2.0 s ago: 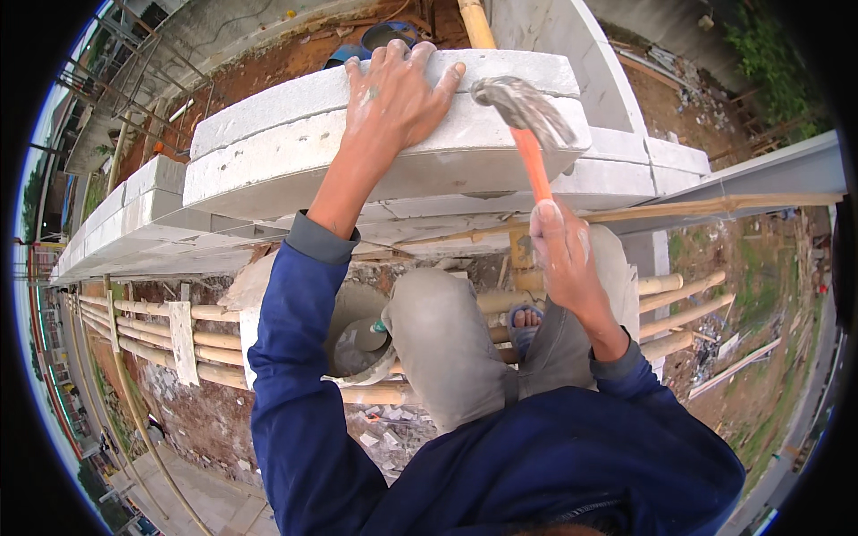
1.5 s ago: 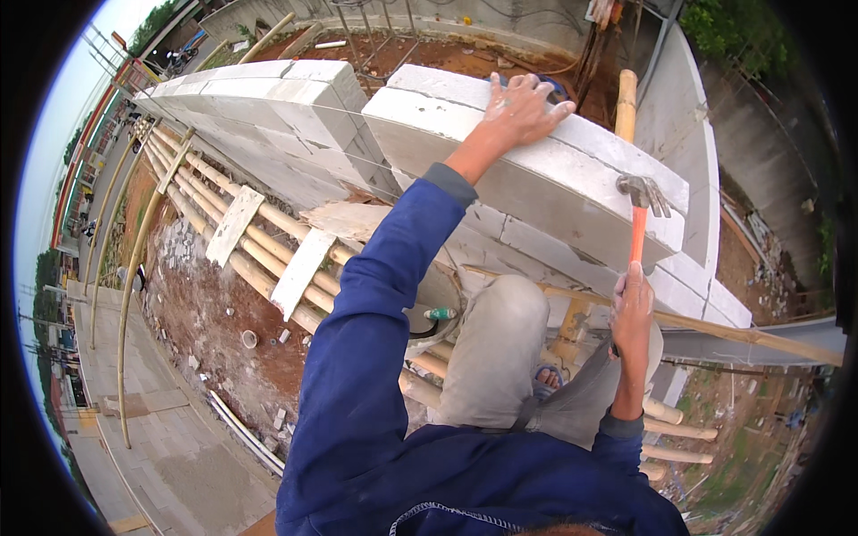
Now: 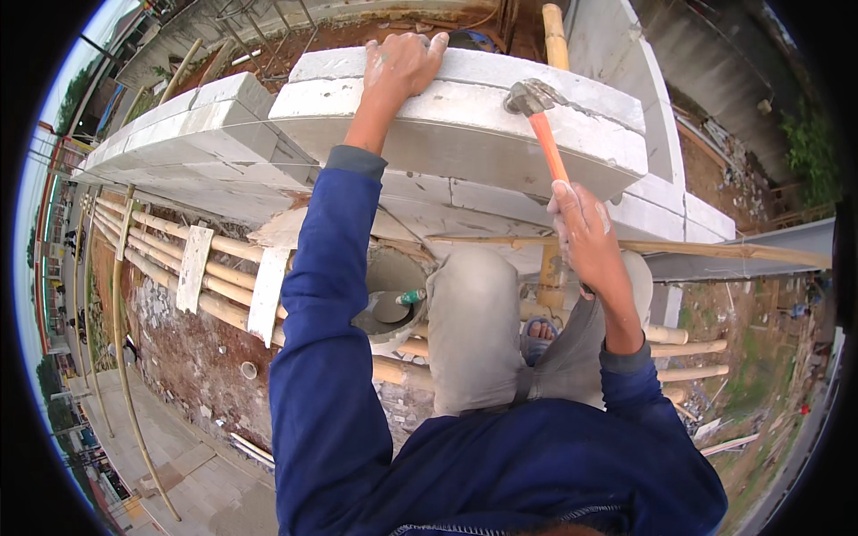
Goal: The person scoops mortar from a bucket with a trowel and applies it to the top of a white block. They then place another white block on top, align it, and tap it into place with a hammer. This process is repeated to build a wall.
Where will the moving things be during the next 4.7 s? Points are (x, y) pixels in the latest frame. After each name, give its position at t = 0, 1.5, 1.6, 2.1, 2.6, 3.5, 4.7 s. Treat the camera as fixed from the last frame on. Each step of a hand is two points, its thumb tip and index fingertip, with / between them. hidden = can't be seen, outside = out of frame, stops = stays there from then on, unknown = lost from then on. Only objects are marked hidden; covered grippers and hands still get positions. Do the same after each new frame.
claw hammer with orange handle: (551, 153) (568, 131) (558, 134) (533, 132) (609, 154) (619, 359) (617, 364)
left hand: (446, 33)/(425, 50) (454, 29)/(428, 36) (454, 31)/(426, 37) (448, 27)/(423, 40) (445, 25)/(422, 35) (400, 18)/(375, 21) (407, 22)/(387, 31)
right hand: (562, 181)/(560, 210) (574, 151)/(566, 172) (565, 158)/(561, 183) (535, 165)/(531, 175) (604, 186)/(592, 195) (612, 363)/(618, 366) (623, 300)/(632, 296)

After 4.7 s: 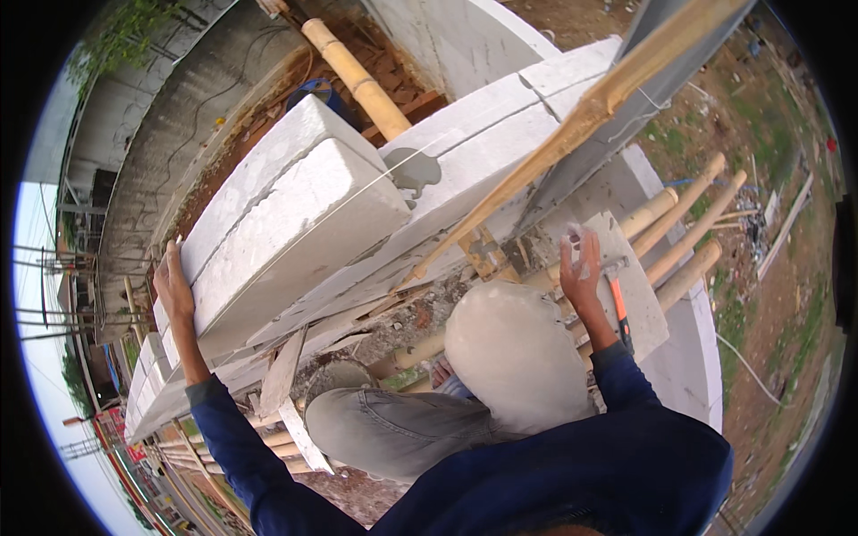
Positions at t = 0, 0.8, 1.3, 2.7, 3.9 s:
left hand: (170, 242)/(177, 245) (178, 233)/(191, 237) (184, 224)/(201, 235) (178, 222)/(181, 227) (151, 244)/(161, 241)
right hand: (565, 243)/(572, 229) (294, 173)/(281, 167) (302, 158)/(301, 157) (277, 145)/(281, 141) (509, 190)/(505, 195)

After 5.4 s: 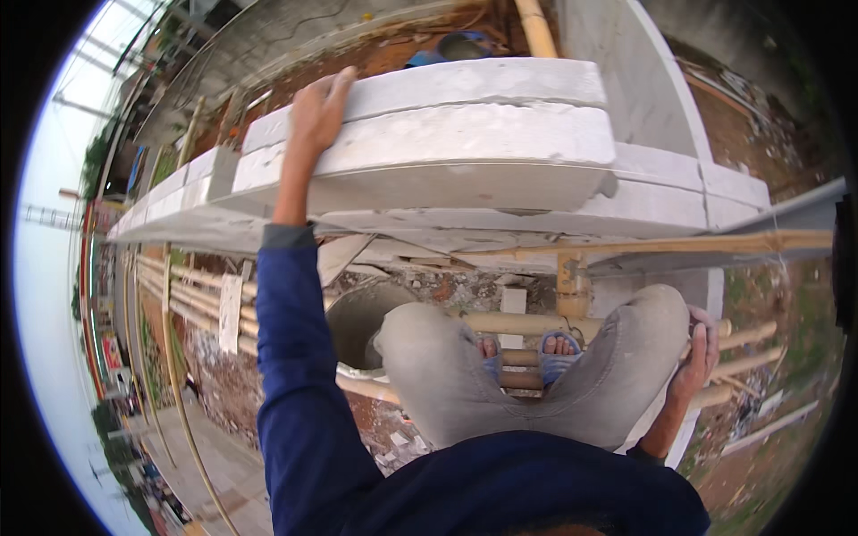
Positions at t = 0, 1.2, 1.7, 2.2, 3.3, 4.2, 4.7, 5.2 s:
left hand: (350, 70)/(343, 84) (371, 65)/(366, 85) (361, 67)/(354, 79) (362, 64)/(358, 58) (422, 74)/(406, 68) (415, 69)/(401, 64) stops
right hand: (696, 325)/(691, 310) (656, 267)/(665, 252) (651, 269)/(662, 255) (649, 265)/(659, 253) (644, 262)/(660, 254) (686, 321)/(684, 316) (670, 292)/(673, 291) (391, 231)/(384, 233)

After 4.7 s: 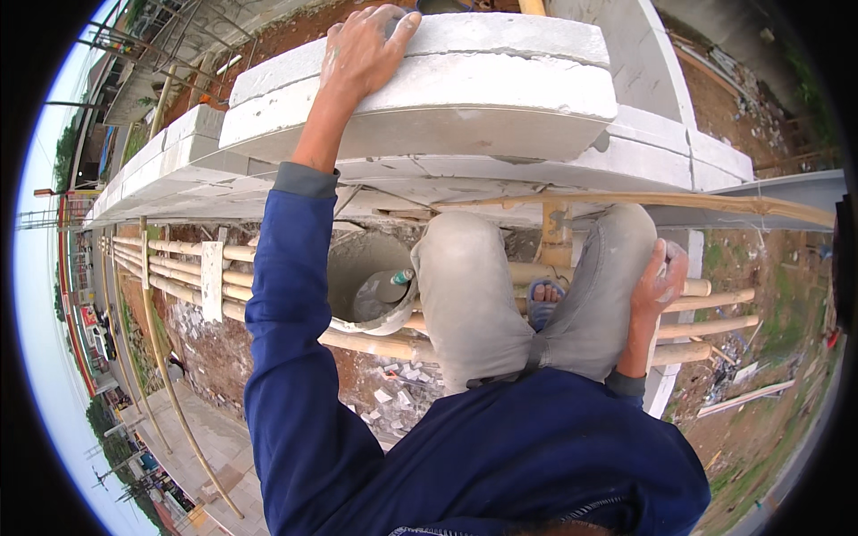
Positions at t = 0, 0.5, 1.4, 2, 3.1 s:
right hand: (657, 242)/(659, 242) (381, 181)/(373, 184) (478, 163)/(471, 153) (423, 175)/(424, 176) (381, 201)/(384, 205)

